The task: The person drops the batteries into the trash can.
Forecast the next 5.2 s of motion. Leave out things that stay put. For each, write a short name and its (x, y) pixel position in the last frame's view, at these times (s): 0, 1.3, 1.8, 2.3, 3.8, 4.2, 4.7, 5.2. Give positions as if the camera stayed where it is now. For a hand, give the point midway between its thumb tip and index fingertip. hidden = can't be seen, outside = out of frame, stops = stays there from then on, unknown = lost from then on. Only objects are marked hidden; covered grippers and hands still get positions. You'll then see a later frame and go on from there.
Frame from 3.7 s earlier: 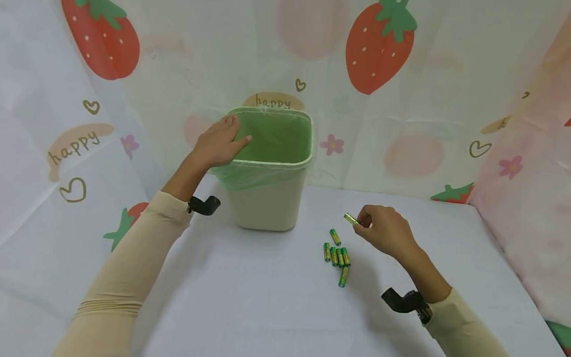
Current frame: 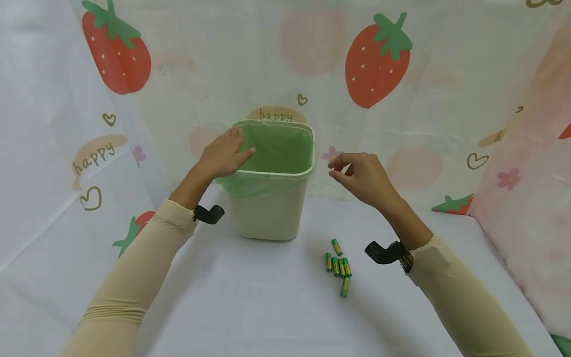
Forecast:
green and yellow battery: (347, 268) (347, 268) (347, 268) (347, 268) (351, 266) (347, 260) (341, 256) (338, 237)
right hand: (323, 172) (338, 236) (342, 250) (342, 258) (346, 266) (343, 262) (338, 256) (336, 240)

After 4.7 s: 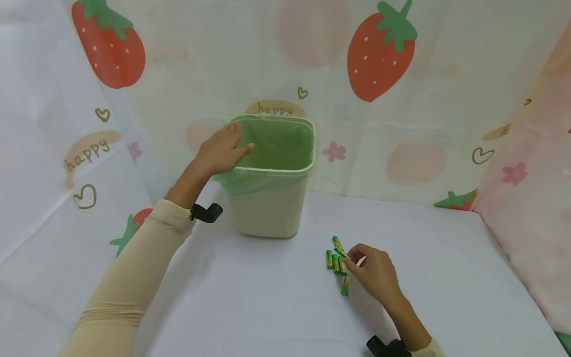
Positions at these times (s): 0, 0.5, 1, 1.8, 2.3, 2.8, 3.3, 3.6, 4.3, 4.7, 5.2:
green and yellow battery: (343, 254) (340, 235) (339, 208) (325, 162) (304, 143) (289, 138) hidden hidden hidden hidden hidden
right hand: (339, 253) (338, 238) (337, 213) (325, 170) (305, 150) (291, 143) (284, 140) (288, 141) (306, 154) (316, 166) (324, 189)

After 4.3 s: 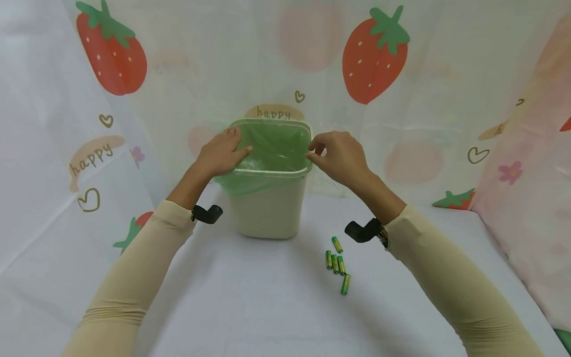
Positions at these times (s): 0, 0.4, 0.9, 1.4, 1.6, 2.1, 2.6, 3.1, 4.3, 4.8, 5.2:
right hand: (303, 156) (313, 167) (321, 189) (323, 210) (325, 217) (329, 232) (332, 242) (335, 248) (340, 277) (339, 280) (339, 285)

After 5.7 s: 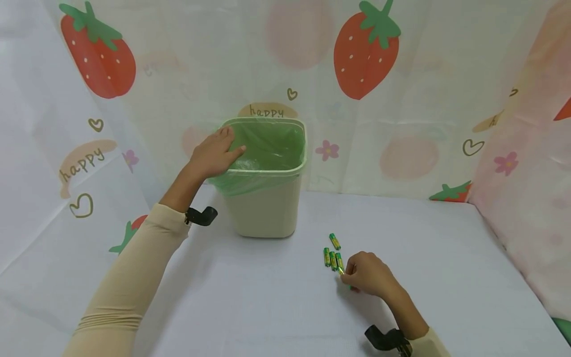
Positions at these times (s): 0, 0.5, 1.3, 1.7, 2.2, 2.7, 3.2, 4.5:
green and yellow battery: (346, 279) (345, 257) (338, 236) (331, 214) (325, 182) (304, 158) (291, 146) hidden
right hand: (337, 273) (334, 254) (328, 235) (322, 215) (319, 185) (298, 163) (287, 152) unknown

